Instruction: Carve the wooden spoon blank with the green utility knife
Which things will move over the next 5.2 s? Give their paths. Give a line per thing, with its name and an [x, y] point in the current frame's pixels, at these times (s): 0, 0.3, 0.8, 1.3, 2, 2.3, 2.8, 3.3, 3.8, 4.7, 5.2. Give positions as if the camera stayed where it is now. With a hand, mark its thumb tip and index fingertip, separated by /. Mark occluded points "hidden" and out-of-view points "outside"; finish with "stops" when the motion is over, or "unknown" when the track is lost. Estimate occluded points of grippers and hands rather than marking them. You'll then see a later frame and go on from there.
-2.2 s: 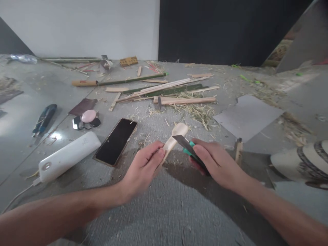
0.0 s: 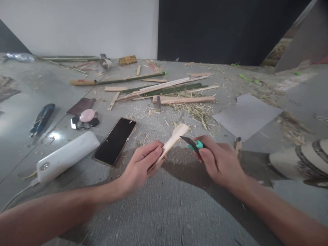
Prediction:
wooden spoon blank: [168, 146] [168, 147] [169, 147] [167, 145] [168, 145] [168, 146] [164, 145] [165, 144] [168, 153] [163, 152] [164, 152]
green and black utility knife: [197, 146] [194, 149] [192, 150] [191, 148] [191, 147] [190, 148] [194, 148] [199, 144] [213, 141] [209, 151] [210, 150]
left hand: [164, 146]/[161, 161] [164, 147]/[164, 161] [166, 147]/[161, 161] [164, 146]/[161, 160] [165, 144]/[164, 159] [167, 144]/[161, 159] [162, 143]/[163, 157] [165, 148]/[163, 158] [164, 149]/[164, 142] [175, 160]/[171, 150] [175, 161]/[170, 150]
right hand: [197, 148]/[193, 149] [195, 147]/[198, 157] [193, 149]/[197, 162] [192, 147]/[196, 159] [194, 146]/[196, 159] [191, 144]/[195, 160] [188, 153]/[189, 148] [192, 148]/[192, 144] [193, 145]/[188, 143] [181, 161]/[181, 150] [181, 161]/[185, 152]

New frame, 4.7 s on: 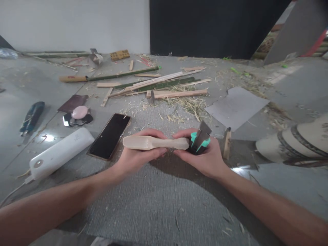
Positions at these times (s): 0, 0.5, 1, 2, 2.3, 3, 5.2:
wooden spoon blank: [156, 143] [157, 143] [160, 139] [160, 137] [160, 138] [157, 138] [146, 129]
green and black utility knife: [199, 139] [201, 139] [204, 134] [206, 131] [206, 130] [204, 129] [170, 146]
left hand: [168, 150]/[165, 140] [168, 151]/[164, 141] [165, 147]/[160, 136] [164, 144]/[159, 134] [165, 145]/[161, 135] [163, 143]/[160, 135] [156, 132]/[160, 134]
right hand: [174, 151]/[174, 141] [174, 150]/[178, 142] [179, 145]/[182, 138] [184, 135]/[187, 136] [185, 133]/[188, 138] [181, 137]/[185, 141] [166, 148]/[168, 142]

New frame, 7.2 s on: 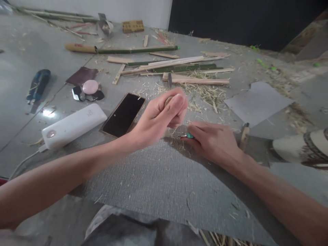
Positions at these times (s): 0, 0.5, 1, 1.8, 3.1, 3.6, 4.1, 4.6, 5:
wooden spoon blank: [169, 104] [169, 104] [170, 107] [171, 107] [162, 117] [164, 123] [171, 123] [168, 116] [171, 129]
green and black utility knife: [190, 136] [187, 134] [187, 133] [186, 134] [186, 138] [194, 153] [198, 156] [206, 135] [225, 115]
left hand: [193, 91]/[176, 116] [190, 89]/[176, 114] [195, 97]/[175, 116] [190, 97]/[178, 118] [168, 82]/[168, 103] [166, 86]/[171, 107] [171, 87]/[176, 114] [165, 89]/[169, 98] [161, 89]/[182, 113]
right hand: [183, 137]/[192, 137] [180, 137]/[190, 136] [179, 137]/[189, 137] [179, 139]/[188, 136] [180, 142]/[187, 136] [181, 149]/[185, 146] [183, 155]/[185, 156] [186, 140]/[186, 140] [198, 125]/[200, 126]

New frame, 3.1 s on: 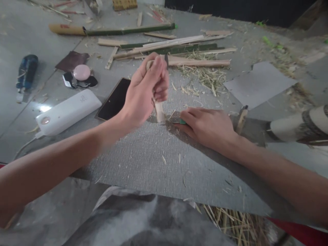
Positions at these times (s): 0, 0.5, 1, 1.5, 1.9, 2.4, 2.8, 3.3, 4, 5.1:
wooden spoon blank: [156, 97] [158, 101] [164, 100] [162, 96] [166, 110] [169, 122] [166, 110] [168, 113] stops
green and black utility knife: [183, 122] [191, 134] [194, 136] [202, 115] [223, 92] [232, 101] [223, 115] [196, 107] [192, 112] [192, 113]
left hand: [161, 56]/[162, 79] [159, 59]/[163, 81] [163, 59]/[169, 88] [159, 64]/[162, 73] [154, 63]/[177, 91] [187, 113]/[190, 118] [177, 90]/[184, 108] [177, 105]/[173, 109] [180, 115]/[172, 117] [183, 114]/[174, 119]
right hand: [177, 125]/[184, 121] [177, 131]/[182, 129] [179, 136]/[182, 137] [182, 122]/[182, 122] [195, 105]/[197, 107] [206, 100]/[209, 103] [205, 111]/[209, 111] [197, 112]/[193, 104] [193, 117]/[192, 107] [193, 118]/[192, 106]

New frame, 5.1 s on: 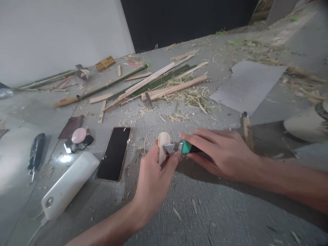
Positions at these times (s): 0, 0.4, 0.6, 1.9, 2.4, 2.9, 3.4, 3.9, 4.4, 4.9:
wooden spoon blank: [163, 154] [163, 153] [163, 153] [162, 153] [165, 152] [170, 167] [164, 154] [164, 153] [166, 157] [163, 153]
green and black utility knife: [187, 147] [188, 147] [189, 146] [189, 148] [190, 147] [213, 104] [190, 152] [190, 147] [196, 136] [188, 153]
left hand: [177, 152]/[171, 158] [179, 151]/[167, 166] [180, 150]/[167, 167] [172, 154]/[171, 161] [165, 155]/[168, 174] [169, 168]/[174, 187] [164, 159]/[170, 181] [166, 158]/[171, 181] [168, 161]/[175, 171] [167, 159]/[172, 177]
right hand: [190, 153]/[183, 139] [190, 153]/[186, 140] [192, 151]/[187, 139] [192, 154]/[185, 140] [192, 152]/[187, 140] [208, 117]/[204, 108] [193, 157]/[186, 143] [194, 150]/[189, 136] [197, 143]/[190, 132] [191, 159]/[185, 145]

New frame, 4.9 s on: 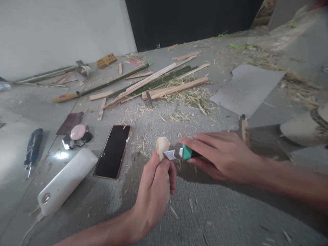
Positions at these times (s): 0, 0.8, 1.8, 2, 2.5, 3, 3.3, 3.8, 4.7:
wooden spoon blank: [162, 152] [163, 149] [159, 159] [160, 158] [171, 165] [177, 174] [176, 182] [179, 190] [150, 139]
green and black utility knife: [187, 152] [188, 148] [194, 133] [194, 132] [204, 135] [197, 154] [194, 156] [193, 151] [191, 143]
left hand: [166, 158]/[170, 176] [166, 153]/[170, 174] [165, 147]/[164, 174] [167, 152]/[165, 173] [178, 162]/[176, 185] [179, 160]/[181, 169] [175, 161]/[181, 172] [174, 163]/[176, 174] [169, 146]/[173, 150]
right hand: [190, 158]/[184, 144] [191, 152]/[187, 138] [194, 140]/[188, 130] [195, 140]/[189, 130] [189, 148]/[191, 145] [187, 166]/[203, 171] [186, 170]/[203, 173] [187, 163]/[194, 168] [181, 160]/[187, 162]

